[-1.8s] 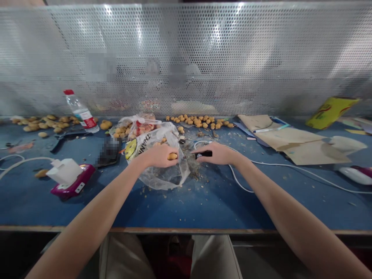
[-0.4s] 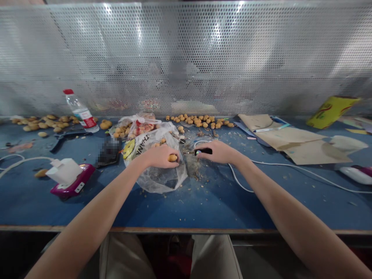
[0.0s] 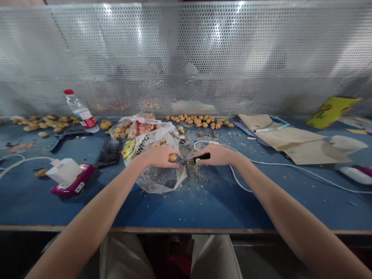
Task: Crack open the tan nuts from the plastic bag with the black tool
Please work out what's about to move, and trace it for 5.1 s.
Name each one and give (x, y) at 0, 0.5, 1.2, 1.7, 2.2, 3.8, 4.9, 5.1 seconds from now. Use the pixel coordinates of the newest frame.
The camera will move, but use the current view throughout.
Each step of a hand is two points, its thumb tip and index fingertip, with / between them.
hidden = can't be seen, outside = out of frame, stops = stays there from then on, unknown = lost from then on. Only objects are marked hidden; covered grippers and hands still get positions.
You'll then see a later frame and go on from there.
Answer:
black cracking tool: (198, 158) (198, 159) (198, 158) (198, 158) (208, 142) (207, 142) (202, 150) (203, 150)
tan nut: (172, 158) (172, 158) (172, 158) (172, 158) (172, 154) (154, 139) (183, 150) (181, 150)
smiley THANK YOU plastic bag: (156, 157) (156, 157) (156, 157) (156, 157) (156, 157) (156, 149) (158, 153) (158, 153)
left hand: (180, 167)/(181, 160) (179, 166)/(181, 161) (180, 166)/(181, 161) (180, 167)/(181, 161) (174, 162)/(181, 157) (161, 131)/(168, 128) (188, 153)/(185, 156) (186, 154)/(184, 155)
right hand: (197, 164)/(192, 160) (197, 163)/(192, 160) (197, 163)/(192, 160) (197, 163)/(192, 159) (200, 143)/(201, 141) (200, 143)/(200, 140) (196, 152)/(204, 158) (196, 156)/(204, 158)

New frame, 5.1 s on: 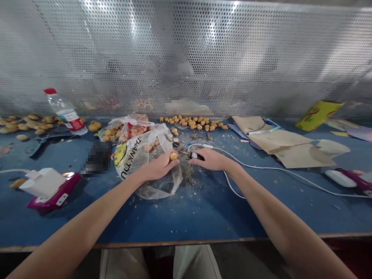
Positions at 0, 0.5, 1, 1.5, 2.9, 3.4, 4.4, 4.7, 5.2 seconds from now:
tan nut: (174, 156) (176, 156) (177, 159) (177, 160) (178, 161) (175, 160) (177, 162) stops
left hand: (178, 160)/(176, 160) (179, 161)/(178, 161) (180, 163)/(174, 166) (180, 166)/(174, 166) (180, 167)/(172, 166) (180, 166)/(170, 165) (183, 168)/(172, 168) (183, 166)/(172, 169) (183, 168)/(169, 172)
right hand: (188, 161)/(197, 163) (195, 155)/(199, 156) (187, 162)/(192, 160) (186, 165)/(186, 163) (185, 163)/(191, 166) (183, 166)/(189, 167) stops

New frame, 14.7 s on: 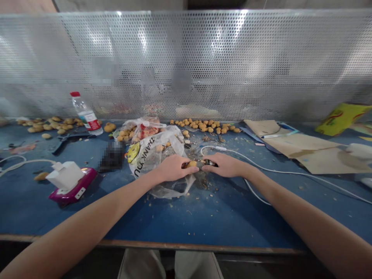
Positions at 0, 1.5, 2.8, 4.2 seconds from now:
left hand: (199, 169)/(182, 171) (199, 169)/(182, 170) (199, 170)/(182, 171) (196, 171)/(190, 168)

